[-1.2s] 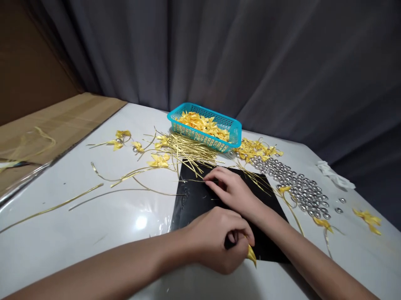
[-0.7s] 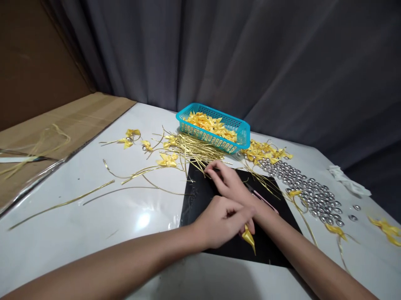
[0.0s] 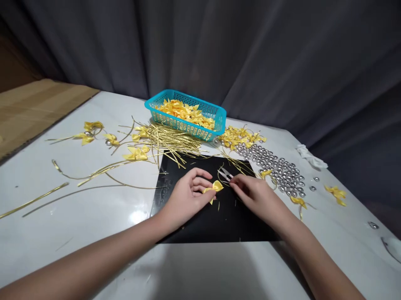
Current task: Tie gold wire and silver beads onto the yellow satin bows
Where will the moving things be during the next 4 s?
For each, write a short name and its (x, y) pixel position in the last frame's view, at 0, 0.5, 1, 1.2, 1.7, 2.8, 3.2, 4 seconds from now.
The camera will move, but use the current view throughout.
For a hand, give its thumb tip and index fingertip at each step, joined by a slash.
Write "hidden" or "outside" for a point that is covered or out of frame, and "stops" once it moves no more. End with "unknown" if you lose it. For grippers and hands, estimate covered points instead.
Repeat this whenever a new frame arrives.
yellow satin bow: (213, 188) (217, 188) (216, 191) (215, 192) (216, 191) (219, 196) stops
short gold wire: (222, 180) (240, 179) (278, 171) (253, 197) (260, 204) (222, 201) stops
left hand: (218, 191)/(211, 181) (219, 197)/(219, 192) (221, 196)/(223, 192) (223, 193)/(221, 190) (222, 196)/(222, 189) (221, 200)/(224, 194) (221, 201)/(224, 195) (220, 202)/(226, 199)
right hand: (233, 183)/(231, 187) (245, 180)/(242, 180) (281, 172)/(278, 174) (259, 192)/(261, 199) (261, 182)/(257, 181) (235, 203)/(226, 204) (234, 205)/(227, 207) (234, 208)/(226, 212)

